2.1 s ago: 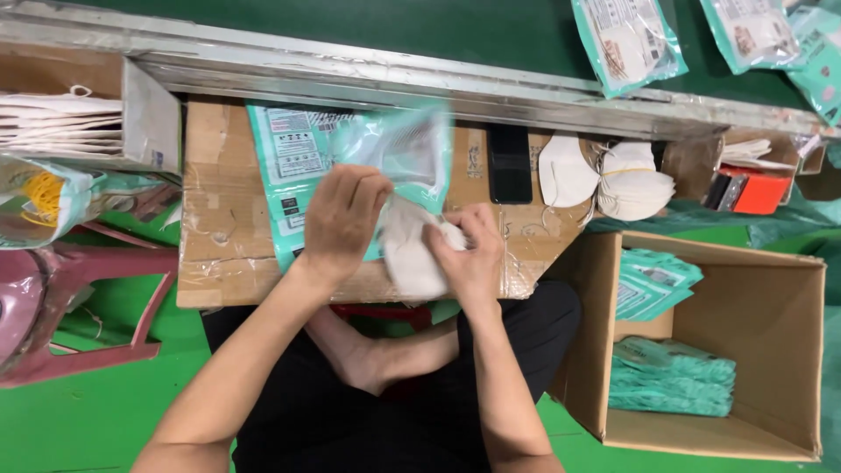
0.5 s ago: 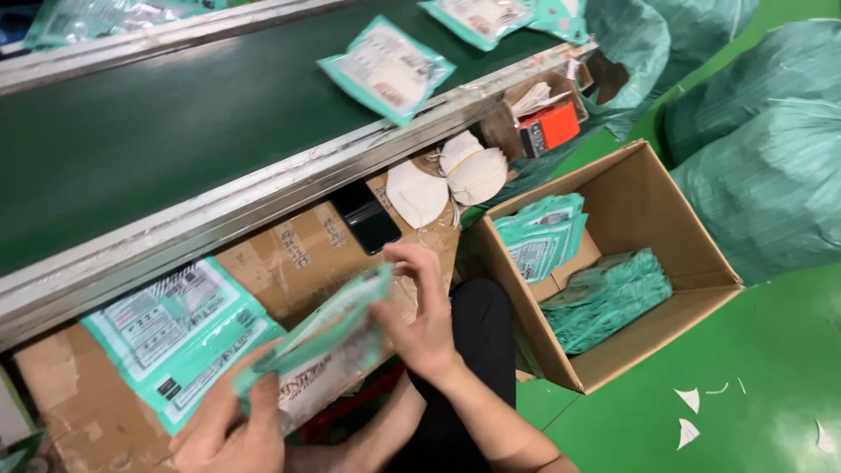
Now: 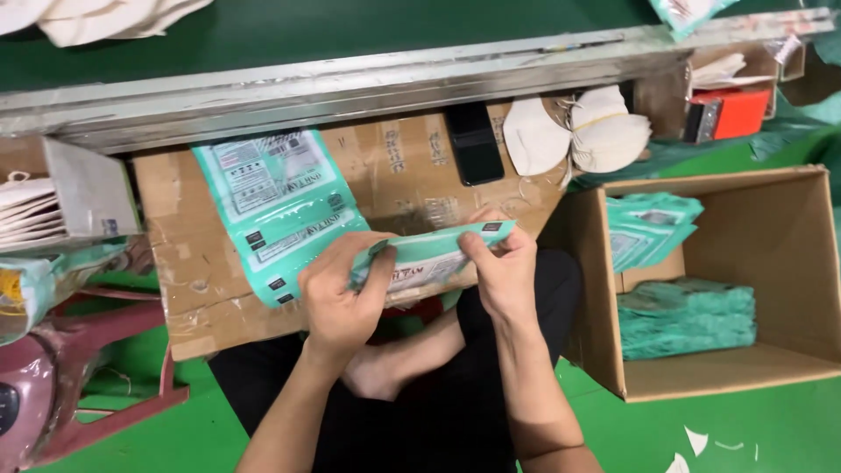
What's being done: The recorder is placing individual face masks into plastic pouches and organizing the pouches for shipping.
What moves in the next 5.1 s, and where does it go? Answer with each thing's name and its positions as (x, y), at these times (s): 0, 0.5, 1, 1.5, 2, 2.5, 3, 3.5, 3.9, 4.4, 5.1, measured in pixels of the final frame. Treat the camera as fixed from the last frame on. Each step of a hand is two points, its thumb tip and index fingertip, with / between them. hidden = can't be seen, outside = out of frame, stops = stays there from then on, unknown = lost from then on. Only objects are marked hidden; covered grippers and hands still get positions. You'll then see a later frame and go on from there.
teal plastic mask pouch: (431, 260) (414, 262) outside (473, 5) stops
teal plastic mask pouch: (267, 177) (267, 177) (267, 177) (267, 177) (267, 177) (267, 177) (267, 177) (267, 177) (220, 181) (285, 162) (331, 151)
stack of white face masks: (118, 16) (118, 16) outside (370, 128) (457, 225) (470, 233) (482, 216) (352, 212) (310, 228) (331, 245) (394, 192)
left hand: (387, 248)/(385, 239) (387, 251)/(385, 245) (239, 58)/outside (418, 174)/(434, 138) (457, 251)/(432, 166) (468, 257)/(430, 173) (452, 247)/(427, 188) (290, 208)/(292, 207) (306, 204)/(301, 197) (343, 251)/(347, 239) (365, 223)/(355, 211)
right hand: (463, 239)/(470, 238) (439, 246)/(437, 238) (500, 58)/(546, 19) (454, 175)/(481, 107) (459, 250)/(511, 174) (465, 251)/(510, 184) (511, 217)/(507, 207) (399, 179)/(382, 161) (357, 190)/(360, 170) (381, 208)/(387, 185) (419, 232)/(412, 222)

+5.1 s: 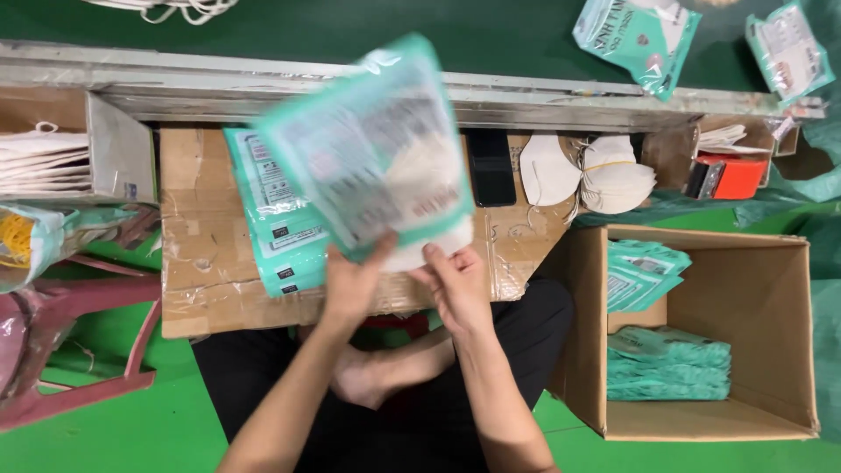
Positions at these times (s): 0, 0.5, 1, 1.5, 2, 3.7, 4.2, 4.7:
teal plastic mask pouch: (365, 158) (458, 268) (452, 299) (444, 309) (452, 327) (526, 100) (579, 7) (579, 7)
left hand: (382, 231)/(373, 219) (446, 287)/(442, 232) (371, 276)/(375, 252) (353, 253)/(362, 239) (375, 281)/(377, 275) (347, 321)/(337, 275) unknown
right hand: (431, 246)/(425, 237) (445, 288)/(462, 257) (501, 259)/(502, 247) (498, 289)/(500, 292) (488, 324)/(494, 318) (521, 170)/(512, 159) (399, 52)/(413, 21) (487, 148)/(490, 129)

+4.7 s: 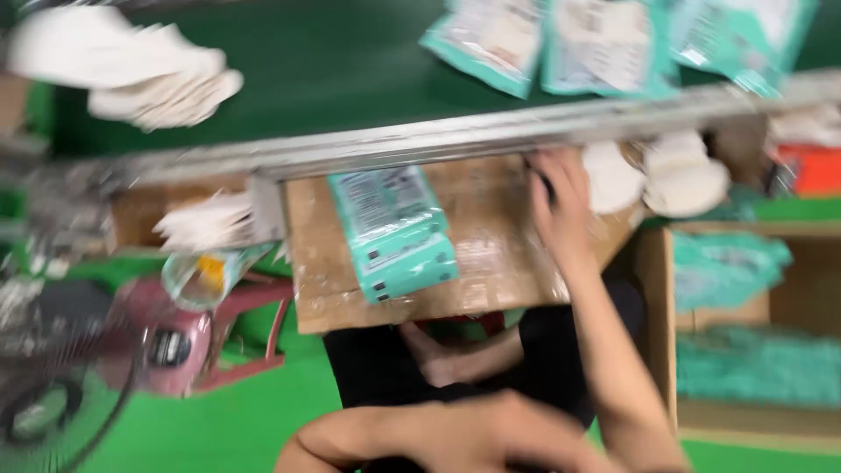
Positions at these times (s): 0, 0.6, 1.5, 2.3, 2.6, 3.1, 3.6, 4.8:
teal plastic mask pouch: (388, 210) (388, 210) (388, 210) (388, 210) (388, 210) (368, 214) (442, 188) (512, 285)
stack of white face masks: (158, 79) (237, 64) (519, 267) (543, 262) (508, 247) (422, 268) (476, 262) hidden
right hand: (528, 177)/(528, 161) (499, 276)/(501, 261) (510, 289)/(533, 238) (545, 274)/(551, 260) (529, 253)/(536, 244) (419, 253)/(426, 231) (464, 246)/(476, 229) (537, 277)/(556, 253)

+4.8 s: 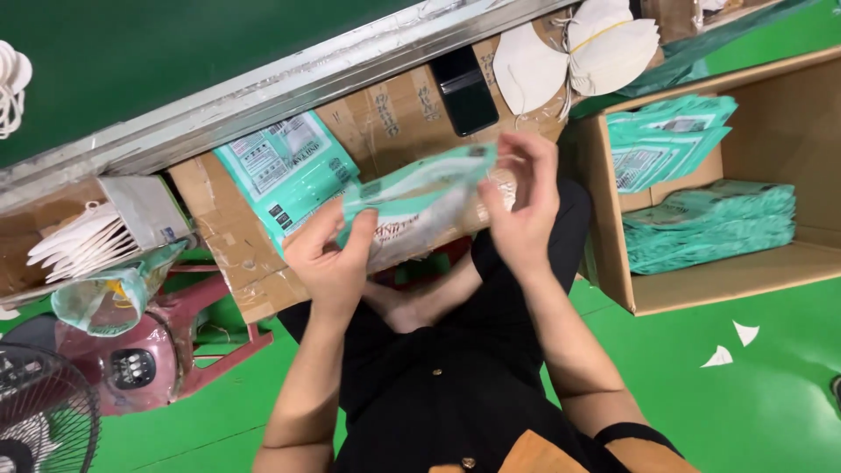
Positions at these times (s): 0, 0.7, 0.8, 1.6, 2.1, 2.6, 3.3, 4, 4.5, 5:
teal plastic mask pouch: (414, 210) (430, 232) (436, 223) outside stops
stack of white face masks: (12, 85) (12, 85) (12, 85) outside outside outside outside (510, 158) (463, 180) (466, 149)
left hand: (369, 210)/(364, 192) (408, 219)/(401, 212) (417, 213)/(412, 209) (211, 42)/outside (152, 43)/(144, 14) (140, 43)/(142, 31) (123, 19)/(125, 2) (449, 211)/(410, 121) (462, 207)/(417, 139) (343, 187)/(341, 176)
right hand: (476, 181)/(490, 148) (454, 200)/(455, 193) (441, 210)/(441, 194) outside outside outside outside (476, 185)/(477, 137) (449, 207)/(463, 145) (501, 146)/(489, 136)

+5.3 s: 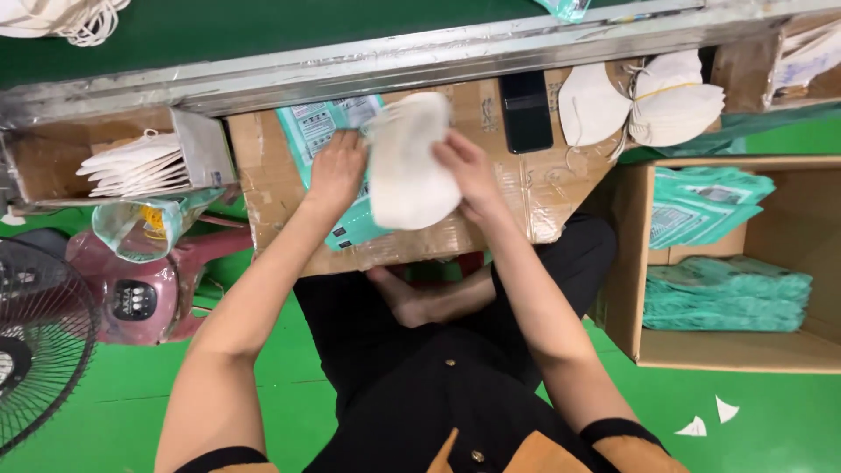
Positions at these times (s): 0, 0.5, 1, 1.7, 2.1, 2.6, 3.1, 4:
teal plastic mask pouch: (328, 135) (381, 139) (394, 122) (450, 207) (447, 218) (443, 211) outside outside
stack of white face masks: (410, 160) (420, 205) (443, 179) hidden hidden hidden hidden hidden
stack of white face masks: (66, 17) (66, 17) (66, 17) (66, 17) (66, 17) (66, 17) outside (512, 174)
left hand: (358, 160)/(364, 145) (382, 171)/(379, 164) (423, 181)/(411, 172) (450, 204)/(451, 176) (397, 194)/(395, 189) (433, 203)/(430, 192) (299, 0)/outside (460, 188)/(468, 138)
right hand: (436, 149)/(430, 132) (424, 184)/(433, 175) (457, 160)/(473, 132) (466, 212)/(473, 193) (522, 179)/(522, 173) (479, 190)/(478, 175) (514, 62)/outside (518, 199)/(514, 185)

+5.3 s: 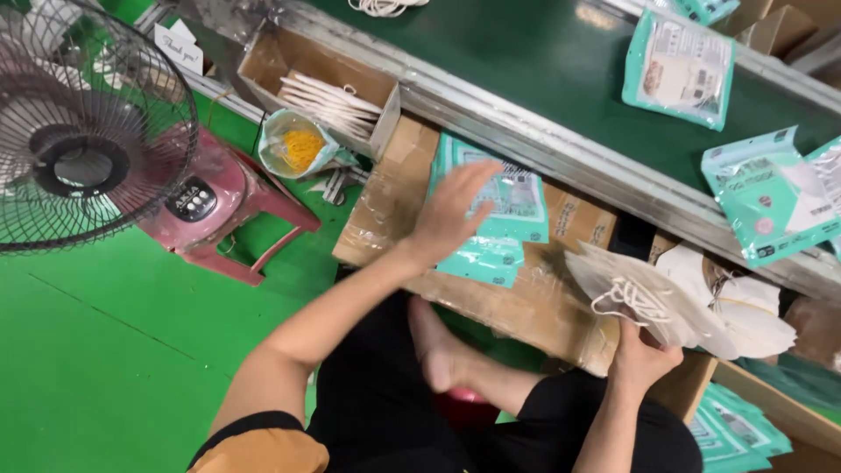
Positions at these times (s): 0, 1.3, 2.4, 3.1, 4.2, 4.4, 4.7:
stack of white face masks: (647, 300) (539, 317) (551, 305) (548, 298) (588, 287) stops
small bunch of white face masks: hidden hidden hidden hidden (492, 243) (503, 257) (431, 197)
left hand: (497, 213)/(504, 173) (498, 307)/(521, 308) (515, 309)/(532, 303) (513, 288)/(536, 289) (468, 243)/(476, 239) (476, 258)/(481, 255) (403, 224)/(405, 202)
right hand: (623, 307)/(644, 298) (566, 363)/(595, 355) (578, 341)/(588, 332) (580, 322)/(611, 297) (600, 314)/(629, 297) (541, 303)/(572, 263) (462, 225)/(449, 191)

